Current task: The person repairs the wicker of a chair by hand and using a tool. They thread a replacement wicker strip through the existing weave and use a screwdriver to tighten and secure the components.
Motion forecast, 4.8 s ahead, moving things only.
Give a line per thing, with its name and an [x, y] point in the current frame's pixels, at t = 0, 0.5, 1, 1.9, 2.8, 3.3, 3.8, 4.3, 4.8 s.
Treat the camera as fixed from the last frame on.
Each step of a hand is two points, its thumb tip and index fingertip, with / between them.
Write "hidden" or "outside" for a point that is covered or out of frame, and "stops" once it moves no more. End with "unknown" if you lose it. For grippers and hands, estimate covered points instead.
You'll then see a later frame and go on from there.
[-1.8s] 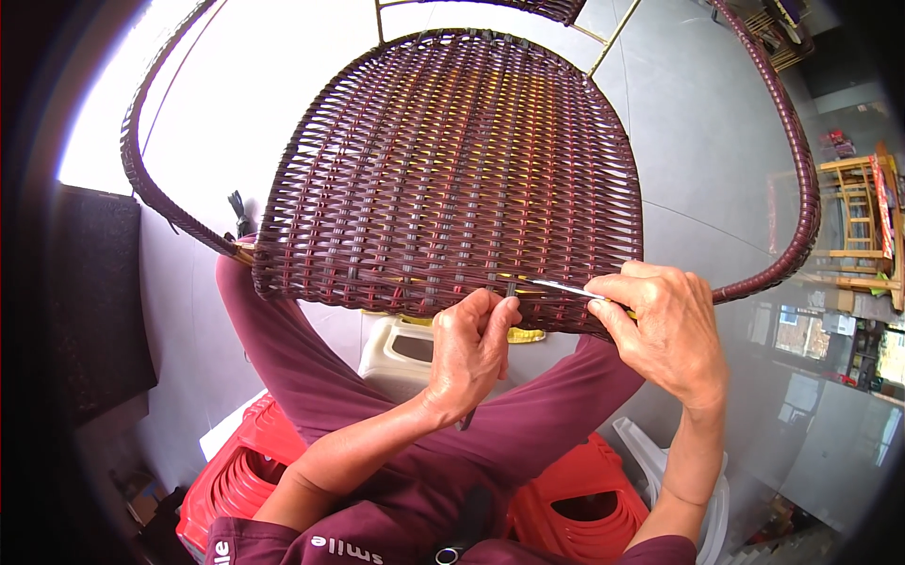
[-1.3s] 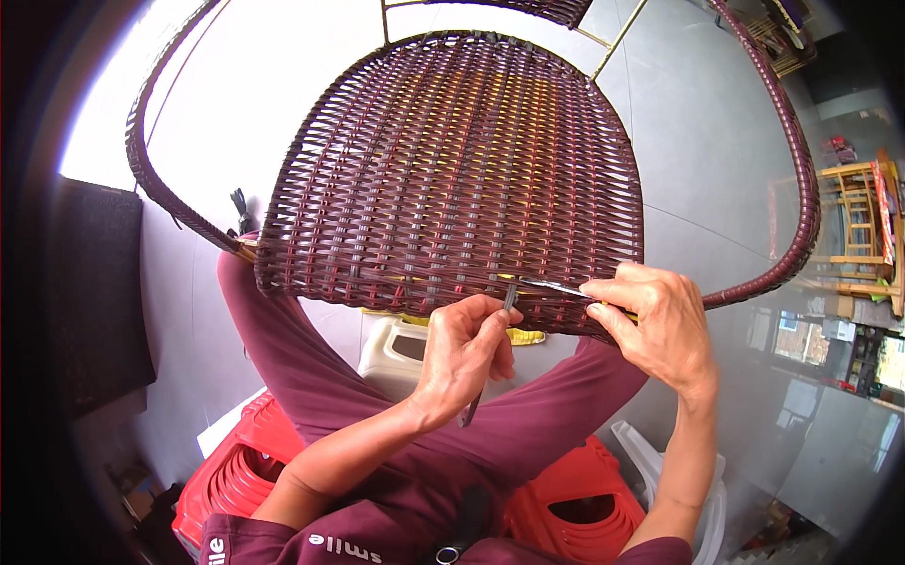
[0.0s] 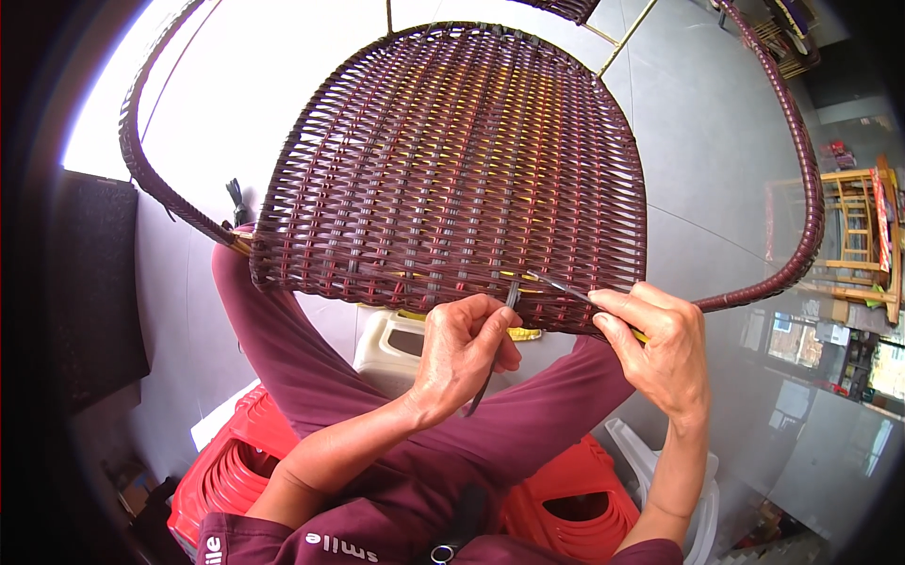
screwdriver with yellow and black handle: [595, 304] [581, 313] [556, 327] [545, 329] [542, 328] stops
dark gray wicker strip: [506, 310] [505, 311] [507, 311] [507, 314] [500, 366] [493, 376] [518, 316] [521, 324] [472, 331]
right hand: [598, 317]/[600, 296] [590, 326]/[590, 308] [554, 352]/[561, 322] [541, 342]/[552, 321] [539, 344]/[550, 323] [537, 346]/[548, 324] [530, 344]/[546, 323] stops

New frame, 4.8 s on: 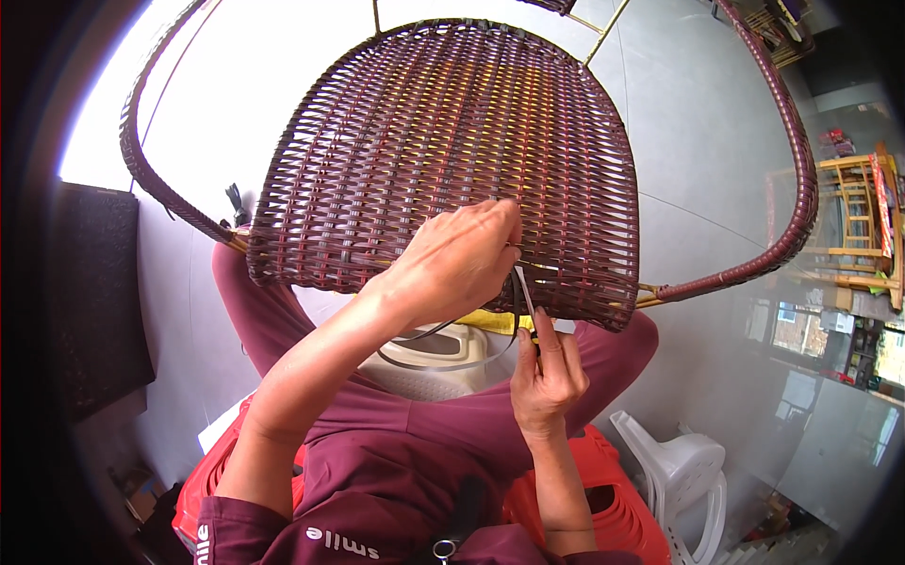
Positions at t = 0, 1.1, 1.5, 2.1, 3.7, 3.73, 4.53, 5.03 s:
screwdriver with yellow and black handle: [533, 316] [543, 334] [570, 254] [530, 225] [565, 293] [563, 292] [574, 286] [572, 277]
dark gray wicker strip: [467, 318] [448, 287] [454, 286] [461, 292] [514, 296] [515, 296] [510, 290] [510, 286]
left hand: [505, 251]/[502, 237] [515, 286]/[520, 310] [517, 290]/[525, 308] [520, 300]/[522, 315] [487, 290]/[479, 309] [485, 290]/[477, 309] [488, 296]/[480, 307] [489, 298]/[483, 307]
right hand: [526, 331]/[541, 309] [534, 350]/[551, 321] [550, 265]/[556, 259] [509, 246]/[531, 251] [573, 319]/[566, 280] [574, 318]/[566, 280] [589, 299]/[573, 276] [591, 304]/[576, 269]

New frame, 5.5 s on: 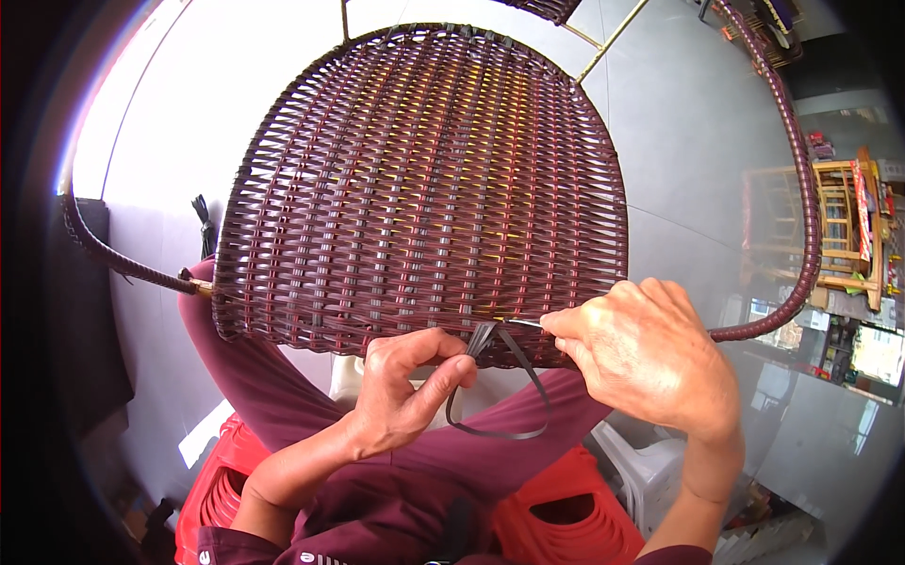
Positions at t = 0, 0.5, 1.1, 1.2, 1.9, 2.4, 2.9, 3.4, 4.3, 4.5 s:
screwdriver with yellow and black handle: [559, 329] [549, 342] [544, 351] [545, 351] [533, 358] [524, 358] stops
left hand: [470, 361]/[462, 369] [474, 362]/[463, 374] [471, 353]/[462, 366] [470, 352]/[461, 365] [472, 355]/[463, 365] [470, 354]/[464, 361] [467, 352]/[461, 364] [467, 349]/[466, 358] [463, 348]/[468, 366] [483, 343]/[482, 361]
right hand: [572, 342]/[557, 329] [563, 377]/[553, 345] [554, 381]/[547, 343] [551, 382]/[548, 343] [535, 377]/[538, 347] [518, 377]/[531, 346] [521, 379]/[530, 345] [515, 365]/[529, 337] stops

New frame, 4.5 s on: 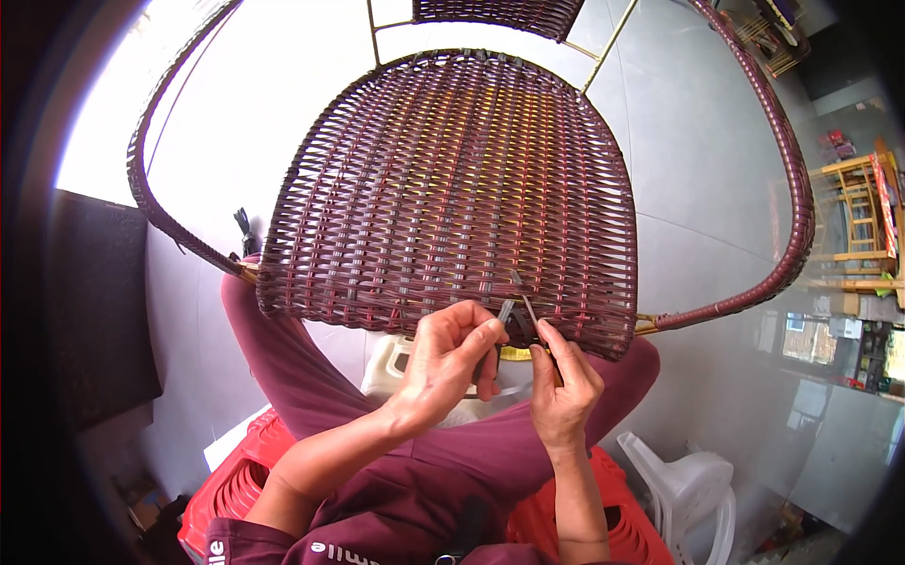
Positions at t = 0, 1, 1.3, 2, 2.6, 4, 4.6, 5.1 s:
left hand: [499, 320]/[499, 339] [498, 307]/[497, 331] [503, 303]/[503, 328] [506, 296]/[513, 311] [513, 301]/[514, 315] [510, 306]/[505, 320] [505, 303]/[500, 313] [512, 297]/[503, 309]
right hand: [536, 345]/[546, 318] [533, 347]/[539, 322] [533, 344]/[541, 320] [533, 346]/[540, 320] [547, 364]/[552, 339] [550, 347]/[552, 317] [540, 346]/[544, 315] [540, 348]/[544, 316]

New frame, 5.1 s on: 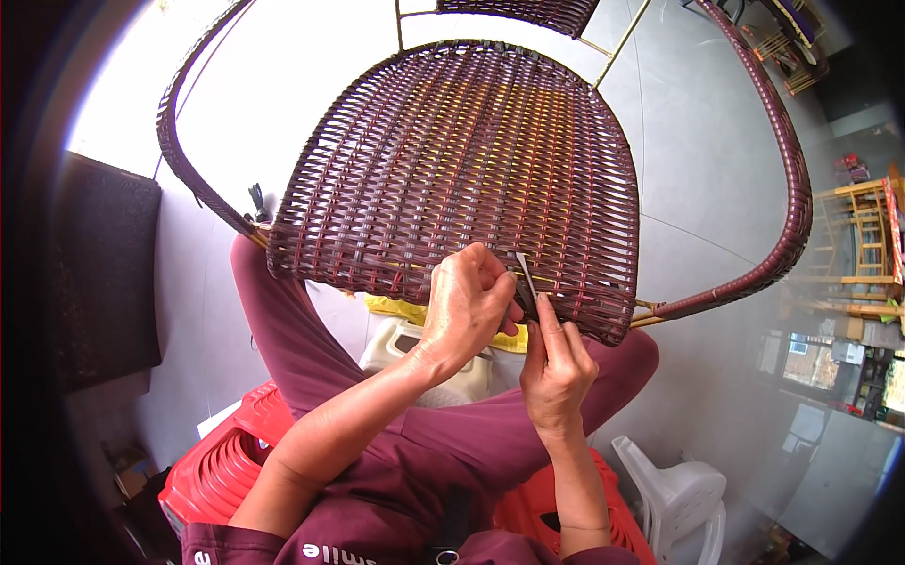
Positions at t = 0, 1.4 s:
left hand: [513, 272]/[504, 283] [498, 272]/[491, 251]

